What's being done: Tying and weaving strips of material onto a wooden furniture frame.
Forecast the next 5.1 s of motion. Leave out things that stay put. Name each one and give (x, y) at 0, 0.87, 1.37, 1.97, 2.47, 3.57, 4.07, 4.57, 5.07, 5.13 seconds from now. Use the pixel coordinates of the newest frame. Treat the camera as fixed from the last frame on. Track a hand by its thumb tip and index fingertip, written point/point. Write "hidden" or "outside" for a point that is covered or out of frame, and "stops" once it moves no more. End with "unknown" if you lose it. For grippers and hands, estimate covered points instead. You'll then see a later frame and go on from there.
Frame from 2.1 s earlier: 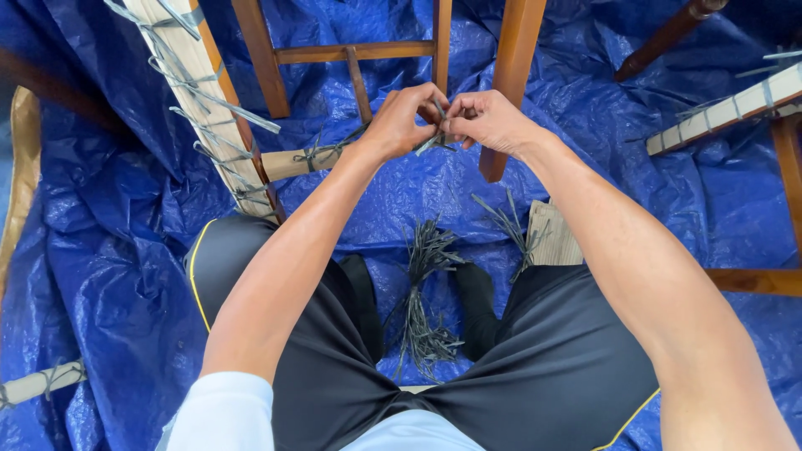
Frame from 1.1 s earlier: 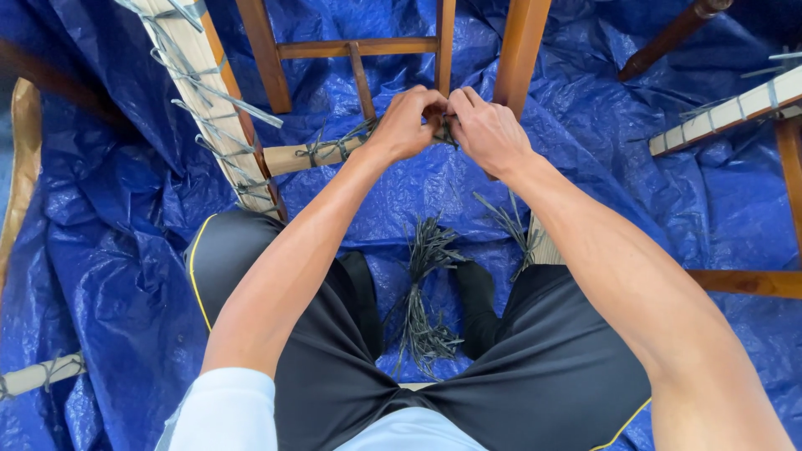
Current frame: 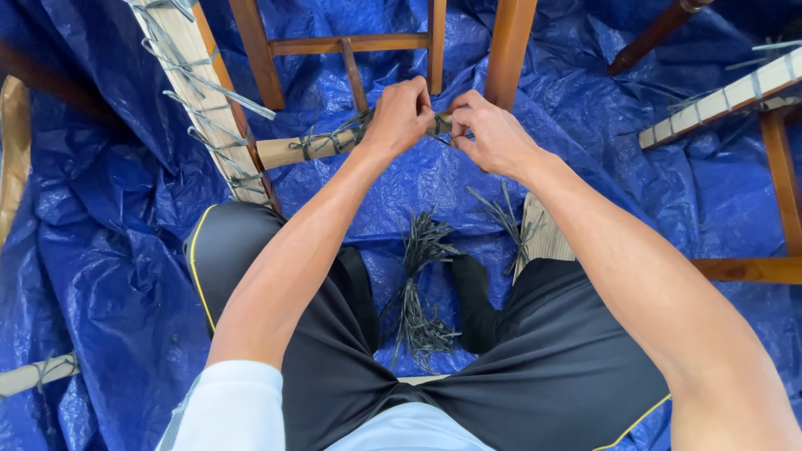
large bundle of gray strips: (411, 278) (411, 278) (419, 285) (335, 236) (335, 132) (351, 102) (380, 114) (394, 130) (411, 233) (404, 255)
single gray strip: hidden hidden hidden hidden hidden (480, 7) (495, 35) (507, 41) (579, 8) (599, 9)
left hand: (425, 107)/(422, 104) (435, 260)/(426, 259) (434, 264)/(426, 260) (383, 173)/(382, 157) (394, 127)/(408, 124) (388, 124)/(410, 128) (394, 130)/(411, 139) (404, 142)/(417, 150) (414, 239)/(410, 231) (410, 259)/(406, 244)

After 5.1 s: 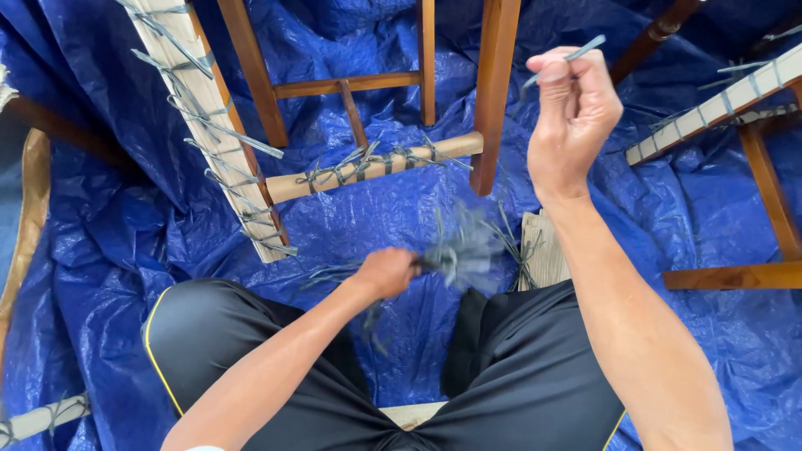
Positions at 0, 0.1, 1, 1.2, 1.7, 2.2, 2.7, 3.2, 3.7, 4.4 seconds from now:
large bundle of gray strips: (416, 263) (410, 285) (399, 315) stops
single gray strip: (560, 63) (578, 63) (470, 212) (436, 247) (448, 201) (460, 171) (470, 152) (462, 141) (459, 140) (443, 147)
left hand: (419, 269)/(415, 261) (417, 288)/(412, 274) (438, 117)/(434, 115) (435, 138)/(429, 139) (447, 159)/(439, 156) (452, 145)/(449, 141) (457, 146)/(453, 141) (454, 151)/(452, 148) (450, 145)/(447, 141) (440, 139)/(438, 132)
right hand: (547, 61)/(537, 73) (568, 58)/(553, 70) (468, 201)/(458, 208) (435, 233)/(429, 237) (443, 179)/(437, 182) (464, 176)/(456, 182) (462, 154)/(469, 155) (457, 133)/(466, 141) (457, 124)/(466, 131) (444, 135)/(454, 144)

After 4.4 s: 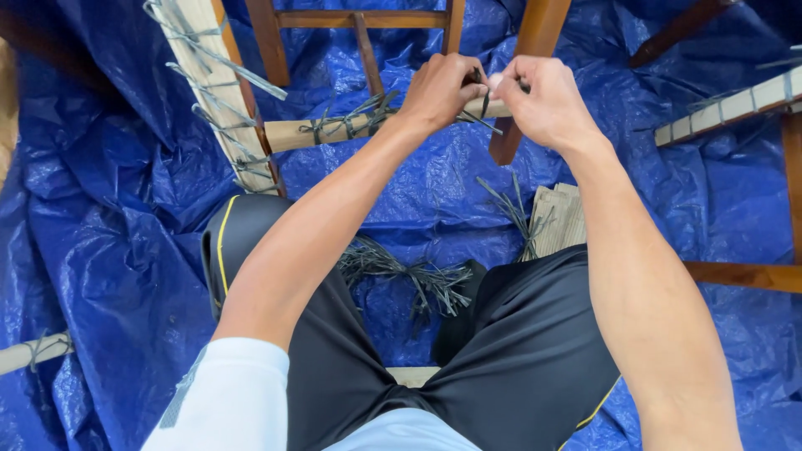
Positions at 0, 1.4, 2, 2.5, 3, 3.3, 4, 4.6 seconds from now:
single gray strip: (486, 100) (477, 118) stops
left hand: (484, 91)/(481, 83) (473, 97)/(468, 84) (478, 91)/(464, 87) (477, 91)/(463, 84) (476, 92)/(461, 84) (475, 94)/(459, 80) (480, 92)/(467, 89) (468, 76)/(460, 81)
right hand: (493, 84)/(500, 97) (462, 149)/(468, 128) (464, 139)/(467, 132) (466, 136)/(466, 132) (473, 134)/(466, 135) (460, 136)/(458, 134) (473, 139)/(464, 158) (479, 151)/(470, 164)

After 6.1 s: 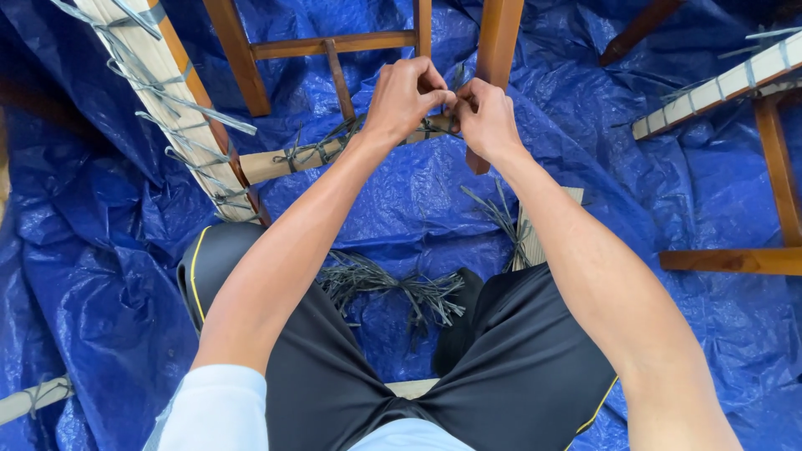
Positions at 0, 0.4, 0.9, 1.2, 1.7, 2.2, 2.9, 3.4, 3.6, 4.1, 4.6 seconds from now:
single gray strip: (451, 110) (453, 106) (450, 114) (452, 115) (447, 115) (449, 106) (453, 112) (450, 122) (448, 122) (455, 124) (452, 130)
left hand: (450, 92)/(437, 89) (459, 98)/(444, 94) (441, 104)/(441, 98) (438, 89)/(438, 93) (443, 114)/(445, 107) (450, 94)/(440, 109) (458, 97)/(451, 109) (447, 95)/(437, 99) (442, 94)/(432, 98) (448, 109)/(437, 103) (460, 152)/(444, 140)
right hand: (456, 98)/(456, 105) (454, 107)/(447, 111) (453, 97)/(450, 114) (450, 103)/(449, 115) (451, 113)/(455, 111) (454, 109)/(458, 100) (456, 109)/(462, 102) (463, 122)/(465, 120) (461, 138)/(462, 139) (477, 111)/(470, 112) (463, 116)/(454, 118)

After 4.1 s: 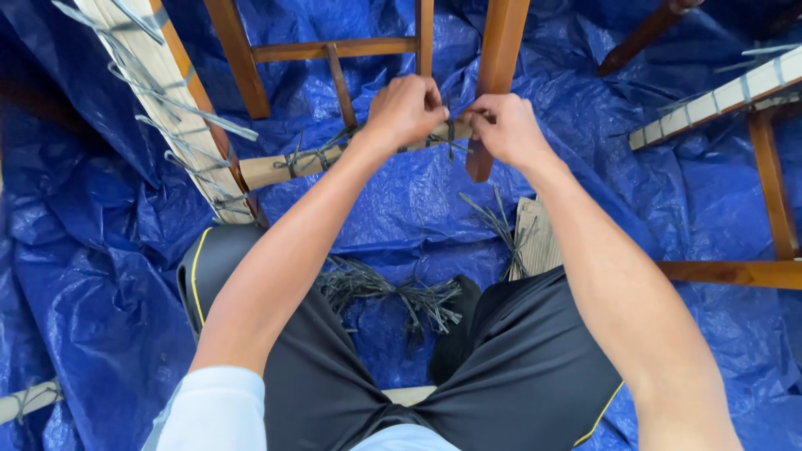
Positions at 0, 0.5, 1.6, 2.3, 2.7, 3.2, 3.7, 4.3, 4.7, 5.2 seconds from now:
left hand: (445, 113)/(434, 108) (456, 156)/(441, 144) (446, 150)/(441, 147) (443, 116)/(433, 117) (446, 119)/(438, 113) (440, 133)/(435, 130) (433, 127)/(440, 120) (441, 137)/(440, 128) (439, 134)/(438, 126) (437, 124)/(438, 120)
right hand: (473, 116)/(466, 117) (459, 121)/(451, 122) (455, 109)/(461, 108) (451, 123)/(447, 124) (450, 121)/(448, 130) (452, 122)/(451, 133) (451, 123)/(449, 132) (450, 134)/(453, 133) (454, 131)/(456, 124) (455, 123)/(459, 116)

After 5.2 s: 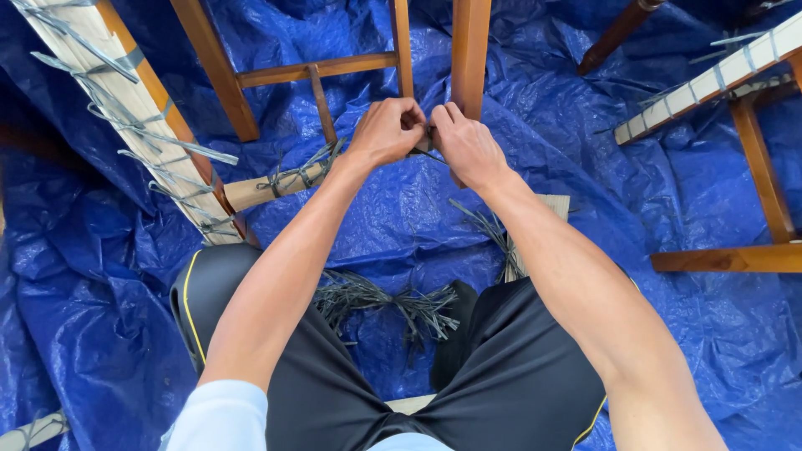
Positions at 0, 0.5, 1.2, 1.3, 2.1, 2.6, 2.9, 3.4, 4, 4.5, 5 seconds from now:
large bundle of gray strips: (395, 298) (395, 298) (395, 298) (395, 298) (395, 298) (395, 298) (386, 287) (391, 268) (299, 234) (309, 225) (331, 227)
left hand: (419, 132)/(420, 128) (427, 131)/(430, 124) (425, 131)/(425, 126) (423, 128)/(425, 117) (336, 289)/(339, 283) (335, 284)/(336, 279) (390, 308)/(392, 304) (404, 277)/(407, 270) (343, 215)/(334, 187) (341, 198)/(358, 195) (348, 204)/(368, 205)
right hand: (437, 130)/(440, 123) (443, 131)/(445, 126) (452, 137)/(456, 128) (465, 117)/(472, 102) (538, 133)/(551, 141) (475, 142)/(483, 145) (464, 147)/(475, 153) (491, 155)/(502, 160) (424, 156)/(425, 170) (413, 159)/(411, 177) (391, 206)/(381, 182)

